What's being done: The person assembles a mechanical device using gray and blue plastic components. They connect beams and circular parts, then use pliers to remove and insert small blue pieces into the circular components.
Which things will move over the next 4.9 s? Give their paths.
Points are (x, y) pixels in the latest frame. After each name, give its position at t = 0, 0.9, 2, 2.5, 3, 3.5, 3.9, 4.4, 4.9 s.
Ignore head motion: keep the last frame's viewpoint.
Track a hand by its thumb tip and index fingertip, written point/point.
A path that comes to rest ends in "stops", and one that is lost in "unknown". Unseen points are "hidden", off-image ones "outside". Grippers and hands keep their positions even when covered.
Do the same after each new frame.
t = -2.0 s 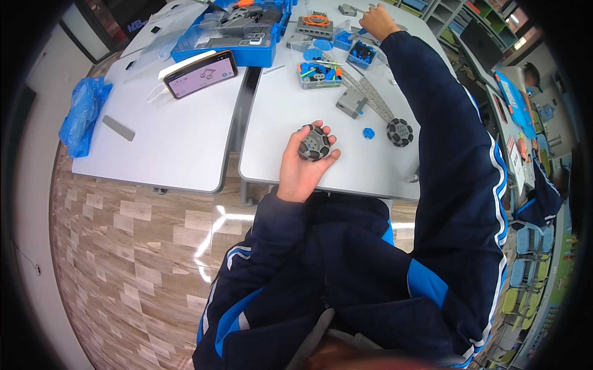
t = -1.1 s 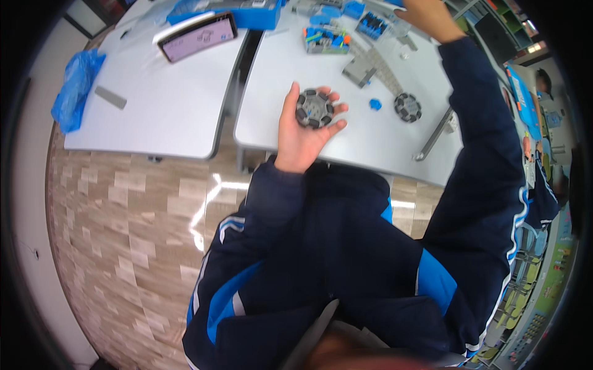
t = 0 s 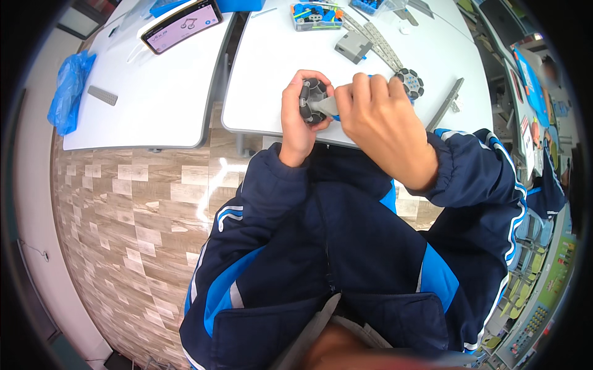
gray and black omni wheel: (312, 101) (213, 110) (346, 90) (346, 91) (346, 90) (350, 94) (374, 114) (433, 72) (438, 77)
gray pliers with blue handles: (327, 108) (398, 113) outside outside outside (414, 41) (407, 121) (438, 75) (412, 120)
left hand: (288, 75)/(321, 81) (184, 80)/(243, 76) (356, 101)/(346, 81) (357, 101)/(346, 82) (355, 100)/(345, 82) (349, 102)/(355, 87) (380, 124)/(378, 99) (373, 89)/(376, 74) (378, 90)/(382, 77)
right hand: (365, 106)/(363, 99) (389, 130)/(410, 136) outside outside outside (406, 51)/(412, 34) (385, 132)/(392, 104) (435, 82)/(447, 71) (399, 125)/(404, 108)

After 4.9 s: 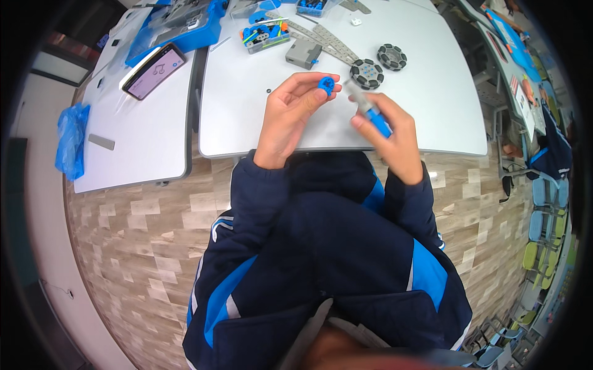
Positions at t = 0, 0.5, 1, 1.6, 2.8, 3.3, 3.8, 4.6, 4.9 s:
gray pliers with blue handles: (370, 110) (359, 118) (356, 141) (369, 119) (386, 139) (353, 105) (349, 121) (381, 114) (367, 95)
small round blue hub: (326, 85) (316, 104) (315, 137) (280, 101) (253, 102) (311, 100) (312, 109) (284, 84) (311, 93)
tiny blue pin: hidden hidden hidden hidden hidden hidden hidden (357, 94) (341, 87)
left hand: (323, 90)/(327, 77) (323, 117)/(316, 93) (312, 146)/(319, 129) (283, 115)/(282, 91) (250, 103)/(251, 85) (315, 108)/(318, 92) (314, 117)/(318, 102) (283, 93)/(287, 80) (312, 92)/(317, 85)
right hand: (356, 118)/(359, 100) (357, 126)/(363, 97) (350, 154)/(362, 144) (363, 128)/(369, 117) (379, 141)/(383, 161) (352, 111)/(360, 88) (340, 136)/(356, 134) (376, 121)/(385, 135) (373, 105)/(383, 91)

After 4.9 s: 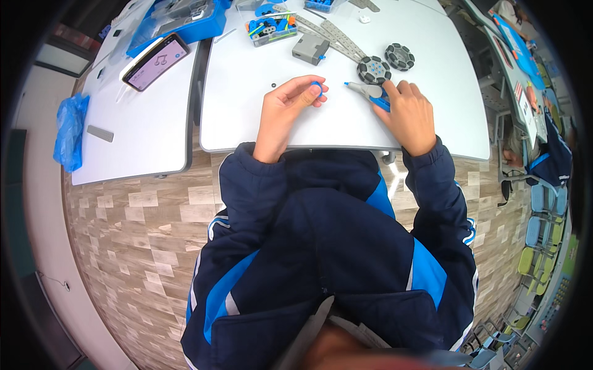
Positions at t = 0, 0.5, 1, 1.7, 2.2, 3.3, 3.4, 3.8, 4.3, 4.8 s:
gray pliers with blue handles: (372, 93) (376, 93) (393, 96) (385, 123) (387, 126) (399, 144) (402, 142) (380, 126) (370, 120) (366, 118)
small round blue hub: (317, 89) (341, 101) (362, 114) (342, 106) (338, 107) (210, 99) (229, 96) (331, 109) (331, 108) hidden
tiny blue pin: (347, 84) hidden hidden (379, 100) stops
left hand: (318, 88)/(323, 81) (346, 103)/(348, 84) (363, 119)/(366, 107) (344, 111)/(346, 93) (345, 118)/(344, 96) (273, 98)/(278, 82) (261, 96)/(264, 79) (327, 94)/(342, 103) (324, 93)/(335, 108) (325, 98)/(323, 112)
right hand: (379, 103)/(389, 91) (386, 106)/(387, 83) (383, 102)/(397, 91) (382, 129)/(389, 104) (394, 137)/(396, 101) (383, 156)/(391, 164) (390, 149)/(398, 165) (374, 134)/(385, 120) (377, 129)/(383, 106) (371, 125)/(371, 99)

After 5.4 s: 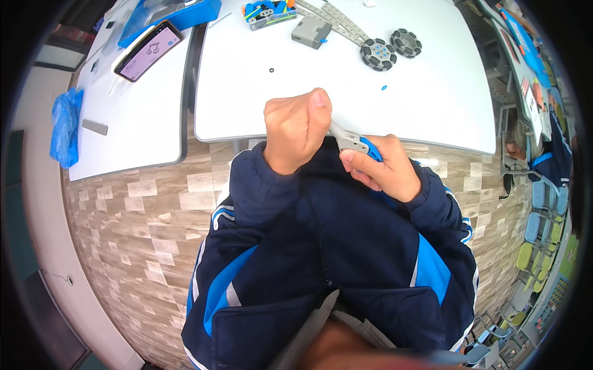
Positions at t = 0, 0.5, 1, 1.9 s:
gray pliers with blue handles: (355, 142) (368, 147) (367, 138) (384, 78)
small round blue hub: hidden (232, 74) (334, 108) hidden
left hand: (311, 94)/(310, 119) (211, 51)/(234, 83) (352, 101)/(337, 107) (361, 88)/(350, 79)
right hand: (341, 156)/(352, 169) (356, 153)/(360, 173) (357, 144)/(361, 162) (383, 90)/(392, 77)

